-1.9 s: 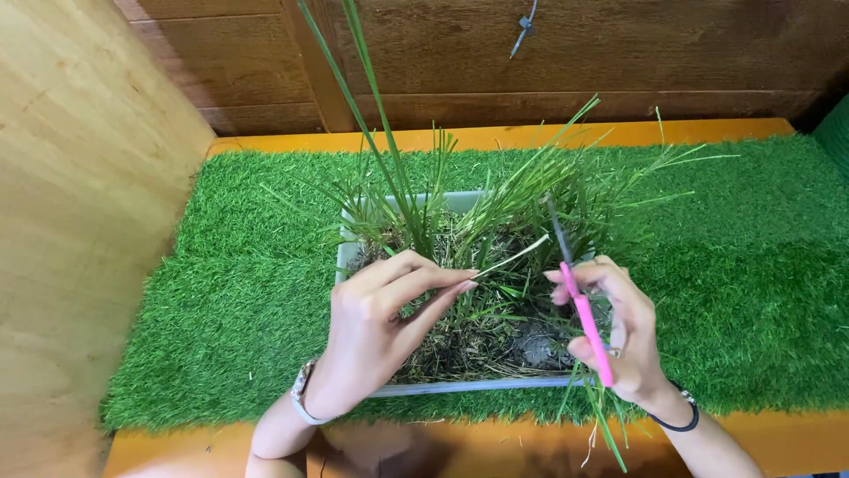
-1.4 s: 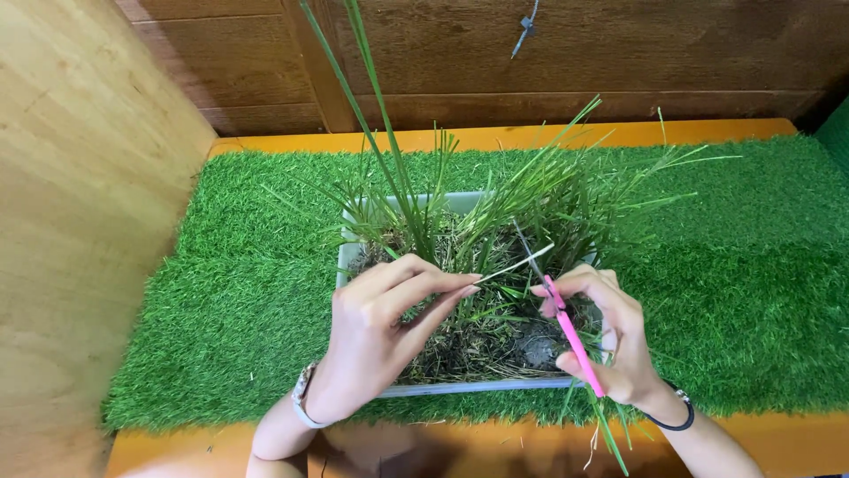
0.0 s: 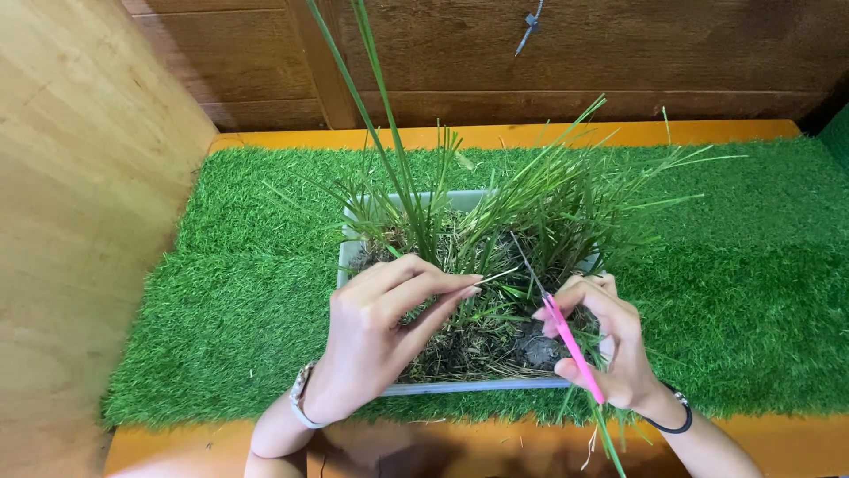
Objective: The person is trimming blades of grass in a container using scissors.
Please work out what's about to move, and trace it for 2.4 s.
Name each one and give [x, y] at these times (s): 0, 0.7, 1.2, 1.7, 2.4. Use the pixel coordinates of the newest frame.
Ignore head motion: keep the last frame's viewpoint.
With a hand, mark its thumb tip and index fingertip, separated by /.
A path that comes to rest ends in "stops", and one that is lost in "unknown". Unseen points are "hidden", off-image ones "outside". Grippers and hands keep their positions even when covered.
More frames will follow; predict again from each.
pink-handled scissors: [553, 312] [535, 319] [541, 326] [542, 323] [540, 331]
pale grass stem: [496, 276] [491, 287] [492, 293] [487, 287] hidden
left hand: [461, 301]/[471, 280] [464, 306]/[475, 287] [469, 310]/[476, 293] [467, 309]/[475, 288] [472, 310]/[421, 288]
right hand: [550, 372]/[543, 325] [524, 365]/[534, 339] [534, 380]/[541, 345] [544, 386]/[546, 346] [539, 393]/[541, 346]

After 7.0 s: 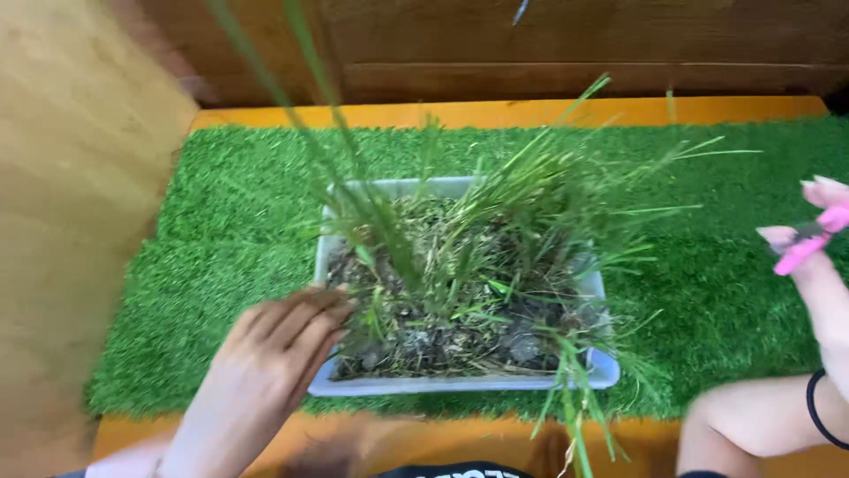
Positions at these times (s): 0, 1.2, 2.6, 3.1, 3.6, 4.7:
pink-handled scissors: [809, 242] [640, 254] [610, 260] [614, 257] [621, 258] [611, 257]
left hand: [337, 346]/[341, 308] [622, 269]/[612, 261] [559, 252]/[565, 231] [580, 254]/[594, 248] [607, 244]/[613, 242] [537, 266]/[557, 262]
right hand: [780, 239]/[810, 189] [623, 264]/[637, 243] [623, 271]/[631, 245] [624, 262]/[631, 245] stops

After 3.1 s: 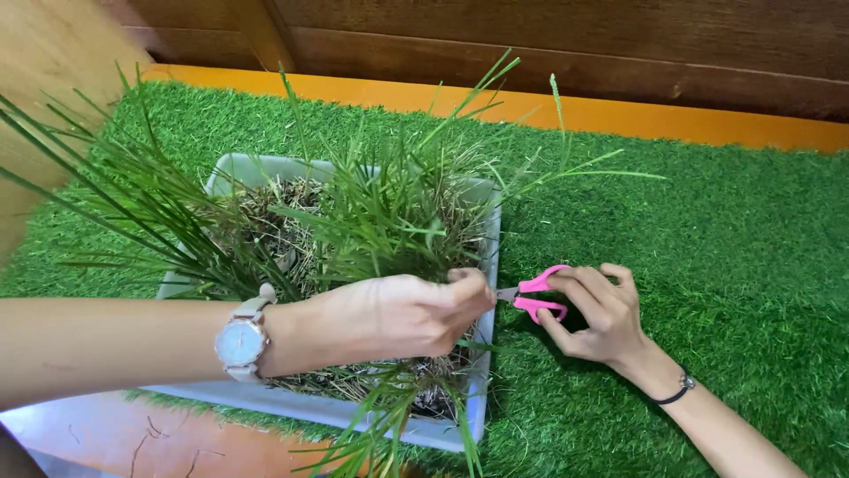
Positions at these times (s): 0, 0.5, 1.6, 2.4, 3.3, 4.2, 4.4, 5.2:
pink-handled scissors: [525, 295] [530, 298] [515, 296] [516, 296] [511, 302] [517, 342] stops
left hand: [434, 293]/[455, 287] [473, 285]/[483, 283] [391, 298]/[419, 296] [389, 307]/[416, 292] [412, 299]/[417, 290] [405, 305]/[402, 311] [403, 307]/[413, 303] [412, 316]/[417, 308]
right hand: [538, 303]/[547, 285] [536, 302]/[544, 286] [531, 306]/[547, 285] [531, 305]/[546, 287] [527, 311]/[539, 293] [541, 374]/[550, 354] [539, 374]/[548, 357] [541, 365]/[543, 352]

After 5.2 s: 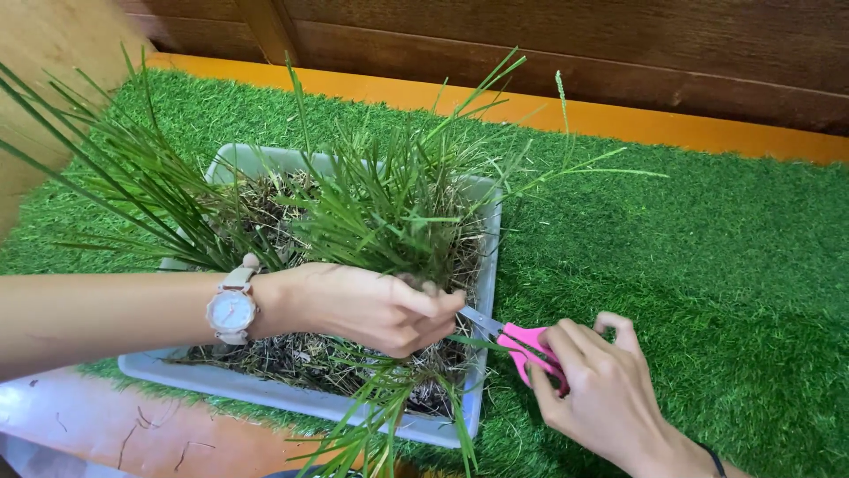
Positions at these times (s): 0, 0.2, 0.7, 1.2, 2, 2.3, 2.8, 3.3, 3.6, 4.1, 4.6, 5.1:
pink-handled scissors: [511, 340] [509, 337] [602, 300] [592, 346] [394, 392] [283, 402] [321, 361] [378, 336] [343, 376] [317, 386] stops
pale grass stem: hidden hidden hidden [138, 447] outside outside outside [62, 347] [48, 348] [46, 381] [35, 383] [36, 372]
left hand: [414, 309]/[419, 302] [424, 306]/[423, 302] [386, 363]/[441, 359] [111, 444]/[181, 461] outside outside outside outside outside [5, 375]/outside outside outside
right hand: [538, 363]/[540, 351] [529, 362]/[534, 344] [646, 319]/[654, 288] [648, 370]/[649, 324] [347, 439]/[385, 351] outside/[284, 392] [301, 425]/[319, 377] [365, 383]/[374, 363] [327, 444]/[344, 374] [294, 452]/[316, 404] [302, 433]/[322, 426] [297, 441]/[317, 414]

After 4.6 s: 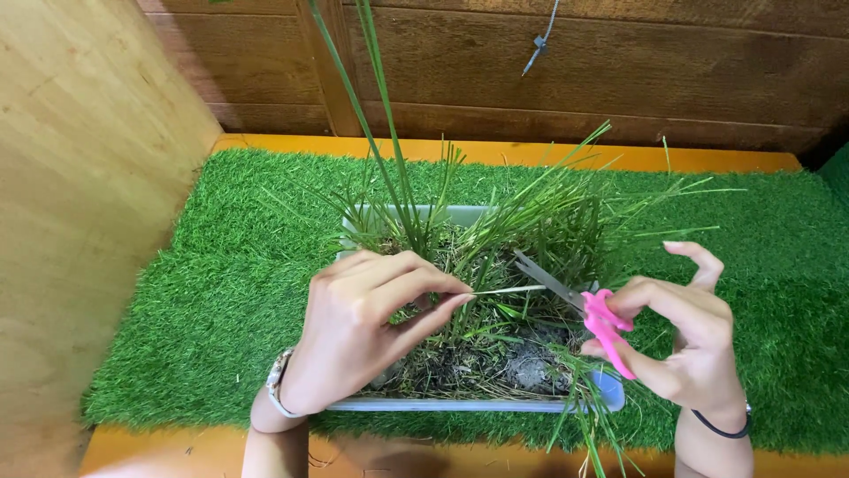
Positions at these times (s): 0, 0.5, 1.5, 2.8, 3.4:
pink-handled scissors: [589, 308] [586, 310] [573, 325] [567, 319] [556, 323]
left hand: [458, 297]/[456, 293] [460, 294]/[458, 289] [468, 301]/[465, 294] [478, 304]/[477, 297] [479, 310]/[480, 299]
right hand: [577, 342]/[599, 328] [575, 347]/[592, 323] [569, 355]/[589, 343] [564, 361]/[577, 321] [553, 354]/[575, 341]

